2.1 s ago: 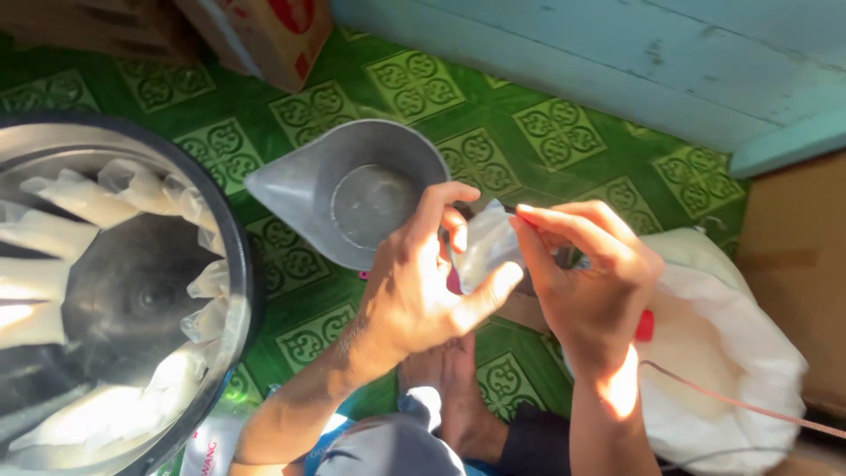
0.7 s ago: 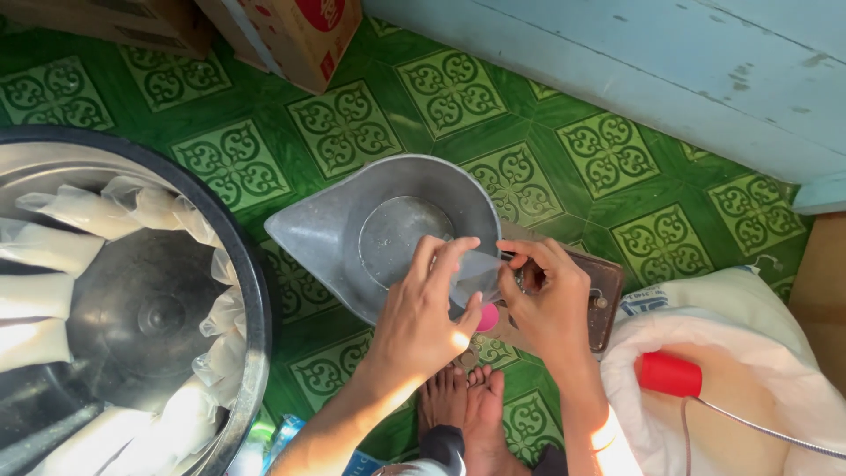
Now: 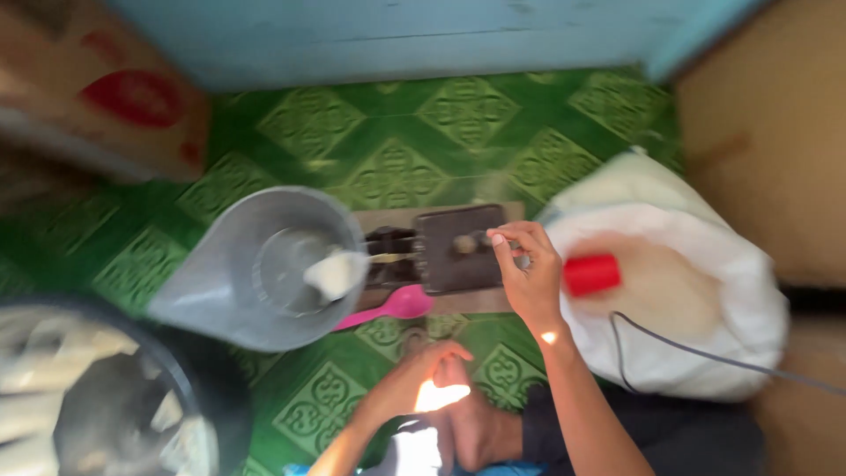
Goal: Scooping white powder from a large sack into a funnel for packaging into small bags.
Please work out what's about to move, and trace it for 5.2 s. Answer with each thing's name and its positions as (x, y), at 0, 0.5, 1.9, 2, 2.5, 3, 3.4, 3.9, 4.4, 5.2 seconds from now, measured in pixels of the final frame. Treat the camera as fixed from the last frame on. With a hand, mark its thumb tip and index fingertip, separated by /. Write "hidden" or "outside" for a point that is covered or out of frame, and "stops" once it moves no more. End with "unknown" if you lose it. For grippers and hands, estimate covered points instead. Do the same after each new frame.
red plastic cup: (591, 275) (587, 276) (633, 280) (612, 272) (452, 237) (364, 231) (350, 230) (353, 226) (346, 230) (423, 211)
left hand: (446, 391)/(465, 361) (446, 403)/(449, 382) (439, 380)/(446, 365) (431, 370)/(435, 355) (414, 360)/(417, 342) (411, 356)/(408, 343) (408, 356)/(406, 345) (411, 355)/(408, 342) (410, 355)/(407, 343) (417, 355)/(414, 341)
right hand: (495, 241)/(490, 236) (588, 295)/(624, 267) (641, 311)/(664, 282) (618, 303)/(638, 276) (428, 277)/(466, 223) (343, 290)/(343, 209) (330, 286)/(321, 209) (332, 282)/(331, 206) (327, 283)/(325, 210) (414, 254)/(430, 200)

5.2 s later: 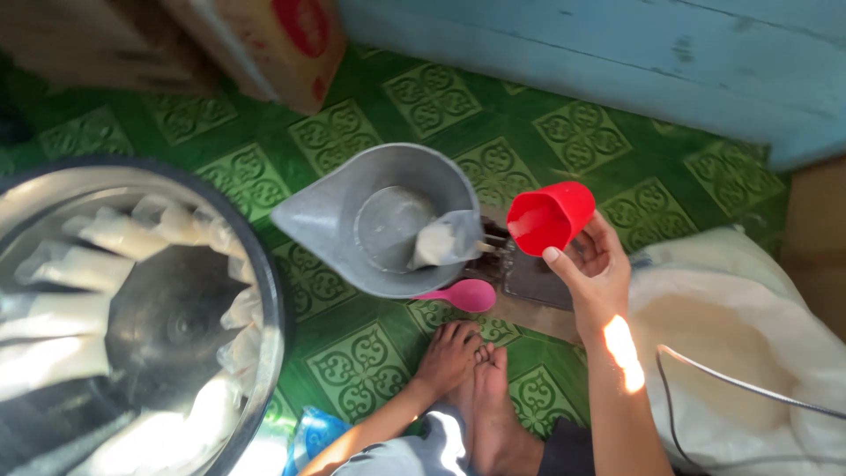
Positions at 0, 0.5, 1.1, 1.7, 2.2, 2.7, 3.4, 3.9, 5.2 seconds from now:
red plastic cup: (550, 218) (726, 313) (721, 350) (739, 360) (691, 320) (550, 243) (454, 199) (501, 201) (708, 342)
left hand: (480, 355)/(479, 341) (482, 358)/(491, 348) (489, 351)/(495, 342) (479, 348)/(483, 325) (470, 352)/(468, 314) (450, 357)/(445, 346) (439, 353)/(434, 342) (443, 354)/(436, 345) (455, 366)/(434, 366)
right hand: (550, 258)/(579, 210) (704, 338)/(761, 324) (690, 364)/(744, 354) (724, 384)/(761, 373) (683, 352)/(716, 328) (543, 286)/(586, 231) (452, 250)/(486, 174) (503, 244)/(533, 184) (679, 356)/(730, 342)

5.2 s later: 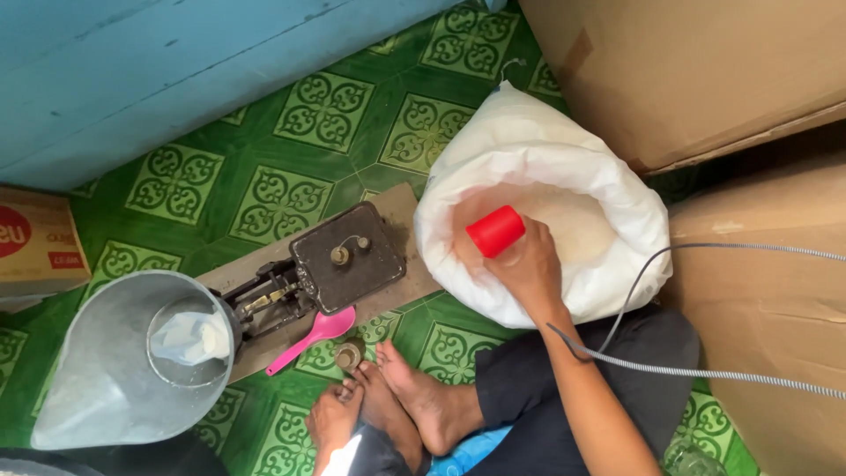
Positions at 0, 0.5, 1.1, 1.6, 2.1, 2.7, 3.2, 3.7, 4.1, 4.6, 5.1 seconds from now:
red plastic cup: (496, 231) (491, 242) (465, 234) (246, 287) (83, 365) (135, 326) (410, 241) (501, 226) (494, 234) (518, 224) (393, 243)
left hand: (360, 388)/(348, 399) (366, 386)/(349, 385) (352, 379)/(347, 385) (348, 387)/(338, 389) (338, 396)/(331, 395) (338, 396)/(330, 395) (350, 386)/(343, 387) (355, 385)/(348, 389) (359, 384)/(350, 387) (353, 394)/(343, 390) (347, 397)/(337, 408)
right hand: (484, 260)/(510, 219) (490, 264)/(515, 235) (474, 263)/(493, 225) (267, 330)/(266, 254) (134, 404)/(74, 330) (166, 371)/(148, 286) (419, 277)/(433, 225) (493, 257)/(520, 215) (483, 263)/(509, 224) (515, 256)/(548, 216) (404, 281)/(421, 226)

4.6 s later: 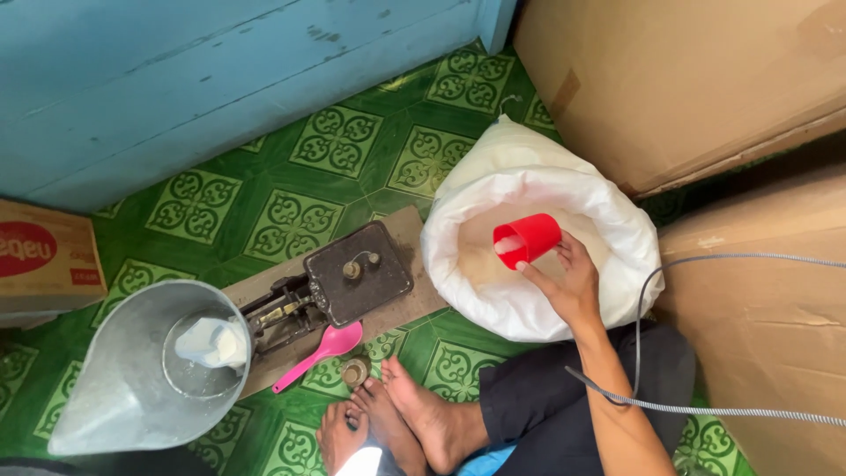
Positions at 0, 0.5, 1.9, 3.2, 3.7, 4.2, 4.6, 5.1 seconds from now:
red plastic cup: (526, 241) (411, 256) (121, 359) (515, 253) (499, 258) (508, 246) (389, 264) (186, 326)
left hand: (364, 417)/(354, 413) (360, 417)/(350, 429) (345, 425)/(339, 433) (364, 415)/(350, 416) (364, 416)/(352, 417) (362, 418)/(349, 418) (358, 419)/(346, 419) (347, 429)/(335, 429)
right hand: (524, 270)/(553, 233) (422, 291)/(437, 240) (162, 394)/(119, 324) (512, 280)/(536, 238) (495, 287)/(520, 251) (510, 276)/(532, 239) (400, 296)/(413, 246) (212, 371)/(198, 289)

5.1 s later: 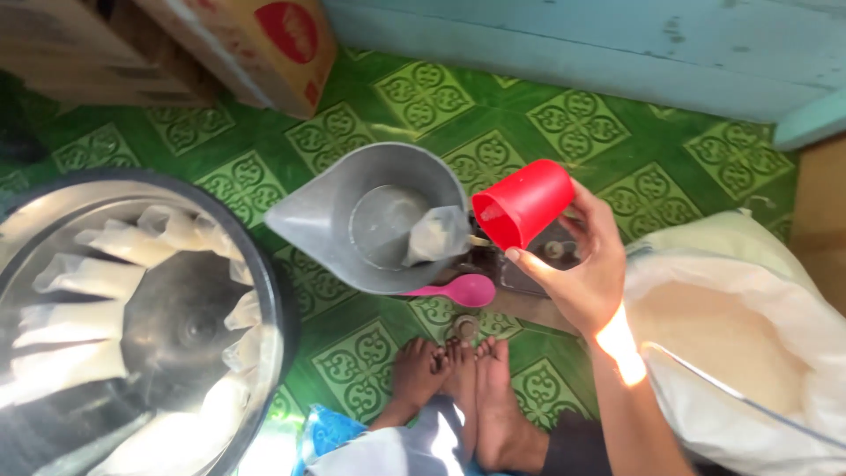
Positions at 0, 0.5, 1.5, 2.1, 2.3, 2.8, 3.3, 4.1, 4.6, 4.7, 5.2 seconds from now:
red plastic cup: (524, 205) (454, 204) (674, 275) (784, 362) (779, 349) (765, 337) (705, 300) (733, 331) (736, 338) (738, 341) (740, 328)
right hand: (513, 255)/(561, 182) (460, 256)/(485, 176) (664, 311)/(709, 279) (739, 365)/(824, 378) (735, 345)/(814, 363) (731, 340)/(806, 348) (682, 310)/(743, 307) (706, 344)/(766, 336) (719, 356)/(767, 348) (731, 366)/(773, 351) (739, 357)/(762, 334)

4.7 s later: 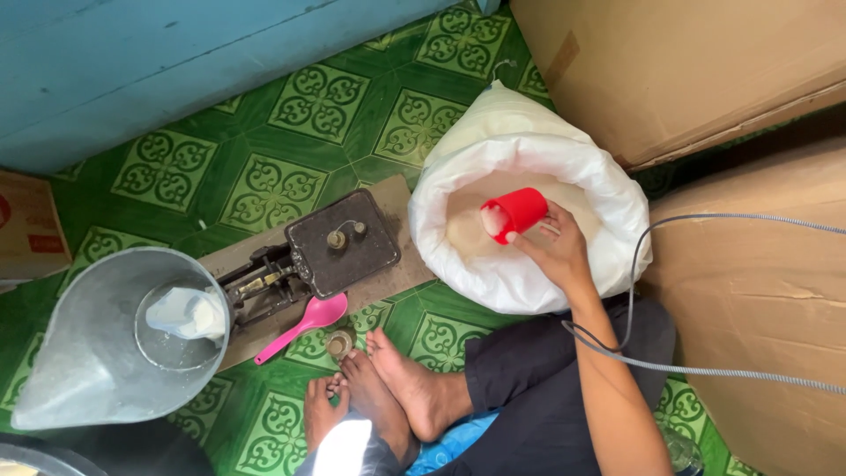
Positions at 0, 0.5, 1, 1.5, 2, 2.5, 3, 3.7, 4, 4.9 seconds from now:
red plastic cup: (513, 214) (499, 208) (330, 253) (154, 297) (68, 329) (66, 328) (64, 329) (77, 318) (158, 282) (496, 195)
left hand: (346, 388)/(335, 385) (342, 387)/(330, 383) (337, 394)/(324, 388) (329, 397)/(319, 397) (329, 394)/(320, 396) (328, 392)/(318, 394) (329, 392)/(319, 392) (331, 391)/(320, 392) (330, 392)/(319, 393) (340, 393)/(334, 388)
right hand: (517, 239)/(541, 203) (507, 234)/(518, 199) (351, 279)/(352, 227) (187, 336)/(164, 256) (118, 366)/(56, 294) (117, 364)/(53, 295) (113, 366)/(53, 296) (126, 352)/(71, 284) (191, 314)/(173, 243) (497, 228)/(519, 181)

